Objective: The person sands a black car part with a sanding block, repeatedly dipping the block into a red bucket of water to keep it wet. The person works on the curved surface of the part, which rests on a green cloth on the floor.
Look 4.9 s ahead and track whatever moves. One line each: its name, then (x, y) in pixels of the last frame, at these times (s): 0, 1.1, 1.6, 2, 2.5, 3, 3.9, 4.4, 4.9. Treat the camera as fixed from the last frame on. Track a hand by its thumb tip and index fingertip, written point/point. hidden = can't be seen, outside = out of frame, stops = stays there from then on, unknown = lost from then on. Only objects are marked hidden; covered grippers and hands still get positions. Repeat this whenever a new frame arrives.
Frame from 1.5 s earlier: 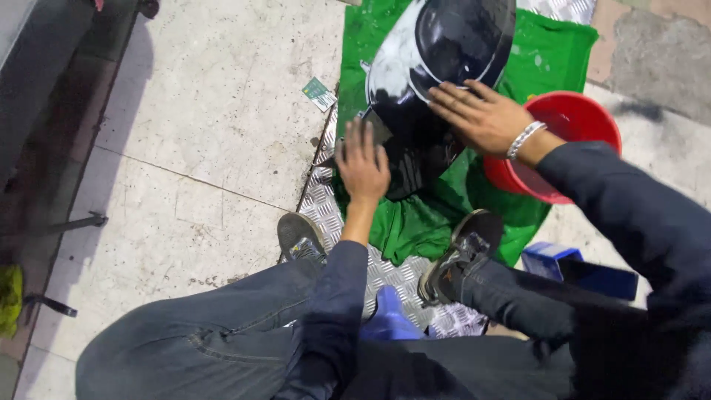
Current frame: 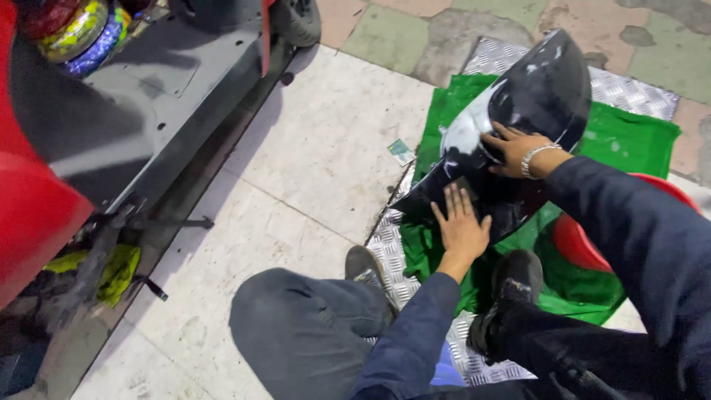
dark sanding pad: (461, 191) (451, 166) (451, 159) (445, 159) (454, 149) (455, 155) (453, 175) (451, 181) (451, 182)
left hand: (490, 219)/(462, 191) (485, 190)/(453, 166) (483, 186)/(453, 158) (477, 190)/(450, 160) (482, 181)/(457, 149) (484, 184)/(459, 152) (478, 199)/(460, 170) (475, 206)/(459, 178) (478, 209)/(455, 179)
right hand: (490, 169)/(482, 135) (457, 116)/(461, 93) (470, 109)/(477, 86) (464, 120)/(470, 101) stops

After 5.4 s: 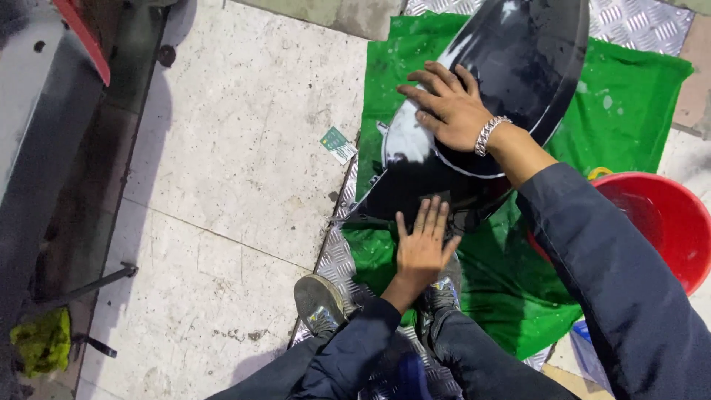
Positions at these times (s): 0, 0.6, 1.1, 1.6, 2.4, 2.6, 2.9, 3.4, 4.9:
dark sanding pad: (434, 204) (435, 163) (411, 159) (404, 146) (421, 180) (419, 157) (415, 149) (408, 143) (416, 155)
left hand: (461, 236)/(443, 200) (464, 198)/(442, 162) (447, 194)/(420, 158) (445, 182)/(405, 151) (458, 208)/(420, 178) (463, 191)/(423, 160) (454, 183)/(420, 150) (448, 177)/(411, 145) (456, 185)/(417, 152)

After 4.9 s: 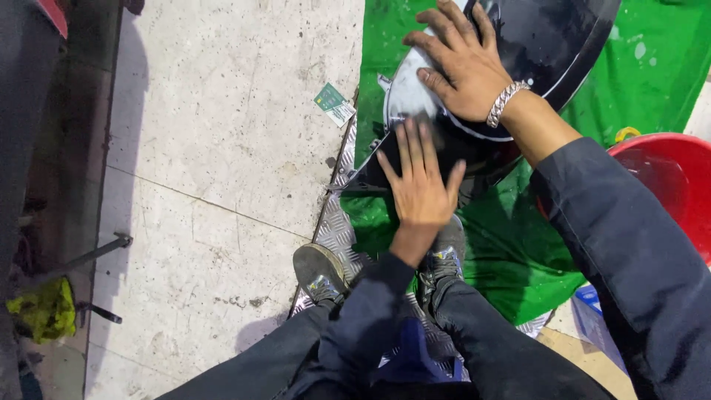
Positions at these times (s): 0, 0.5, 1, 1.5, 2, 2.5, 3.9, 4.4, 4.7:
dark sanding pad: (419, 129) (418, 138) (419, 142) (416, 130) (421, 137) (415, 123) (448, 166) (444, 170) (445, 173)
left hand: (464, 161)/(420, 125) (456, 167)/(415, 131) (460, 173)/(417, 136) (460, 162)/(414, 125) (460, 171)/(421, 133) (454, 158)/(413, 120) (412, 173)/(405, 153) stops
right hand: (426, 73)/(409, 39) (426, 70)/(410, 38) (425, 68)/(409, 38) (425, 69)/(411, 37) (424, 70)/(408, 40) (425, 68)/(410, 38) (438, 171)/(452, 161) (446, 175)/(449, 151) (439, 182)/(447, 150)

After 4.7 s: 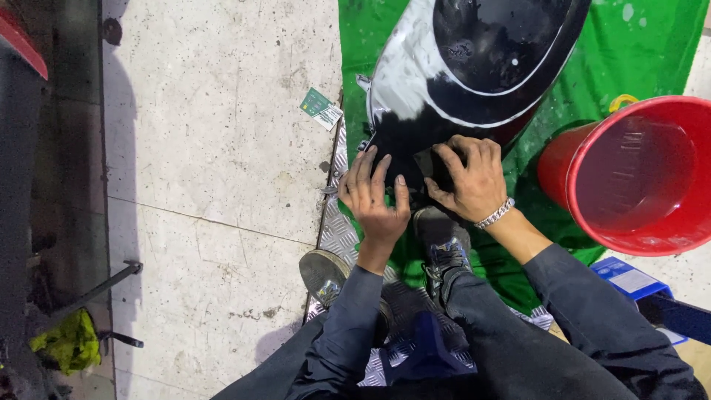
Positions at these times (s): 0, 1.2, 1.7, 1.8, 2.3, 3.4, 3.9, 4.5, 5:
dark sanding pad: (433, 164) (452, 156) (631, 164) (621, 172) (645, 122) (416, 102) (428, 91) (469, 120) (466, 118)
left hand: (400, 173)/(389, 154) (415, 180)/(409, 159) (602, 215)/(606, 191) (599, 215)/(604, 191) (418, 224)/(434, 209) (375, 151)/(377, 162) stops
right hand: (429, 173)/(432, 141) (472, 177)/(474, 174) (634, 185)/(652, 182) (619, 186)/(639, 185) (637, 142)/(667, 93) (380, 157)/(390, 108) (390, 146)/(403, 95) (439, 159)/(455, 111) (431, 155)/(452, 109)

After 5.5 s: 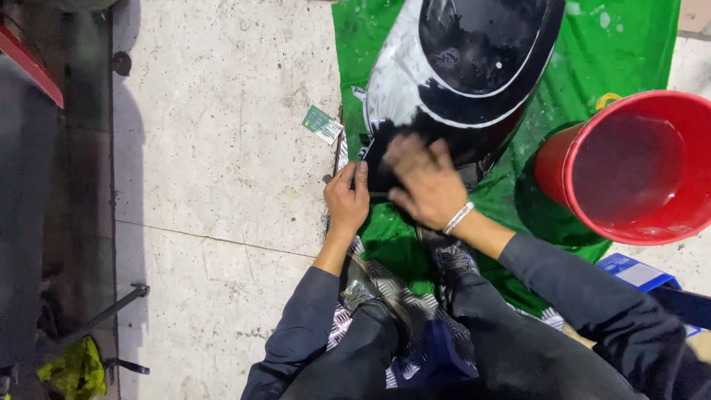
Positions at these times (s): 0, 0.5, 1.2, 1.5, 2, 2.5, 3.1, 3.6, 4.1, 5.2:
dark sanding pad: (404, 153) (427, 128) (427, 129) (425, 130) (398, 166) (414, 135) (393, 139) (390, 157) (397, 172) (379, 158)
right hand: (394, 183)/(397, 142) (407, 173)/(415, 130) (406, 174)/(412, 131) (406, 176)/(411, 135) (393, 194)/(390, 158) (400, 174)/(402, 136) (378, 176)/(378, 135) (378, 194)/(378, 154) (385, 201)/(386, 164) (373, 202)/(368, 157)

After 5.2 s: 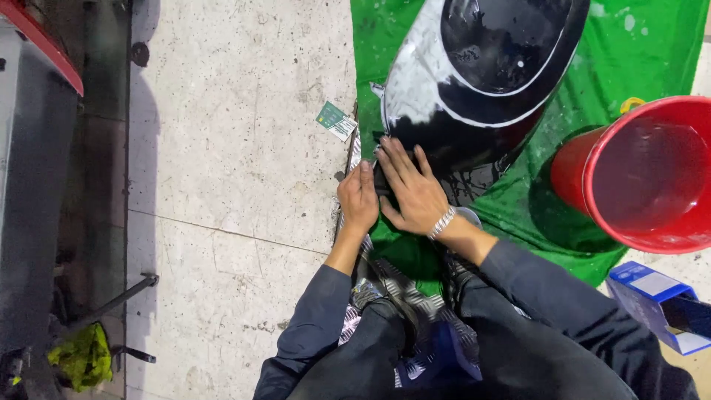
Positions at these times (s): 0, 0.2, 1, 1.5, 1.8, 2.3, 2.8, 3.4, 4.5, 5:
dark sanding pad: (391, 153) (395, 164) (399, 146) (389, 153) (392, 160) (395, 155) (385, 167) (386, 170) (376, 185) (391, 161)
left hand: (365, 164)/(379, 173) (374, 168)/(379, 169) (349, 164)/(380, 169) (347, 165)/(376, 170) (348, 165)/(377, 172) (344, 166)/(377, 170) (343, 166)/(373, 171) (339, 167)/(374, 168) (337, 168)/(370, 171) (352, 181)/(362, 164)
right hand: (383, 198)/(380, 153) (388, 206)/(383, 164) (387, 199)/(384, 155) (387, 203)/(373, 163) (392, 210)/(374, 170) (382, 205)/(377, 161) (379, 214)/(368, 171) (380, 207)/(369, 174) (377, 217)/(365, 187) (389, 203)/(379, 162)

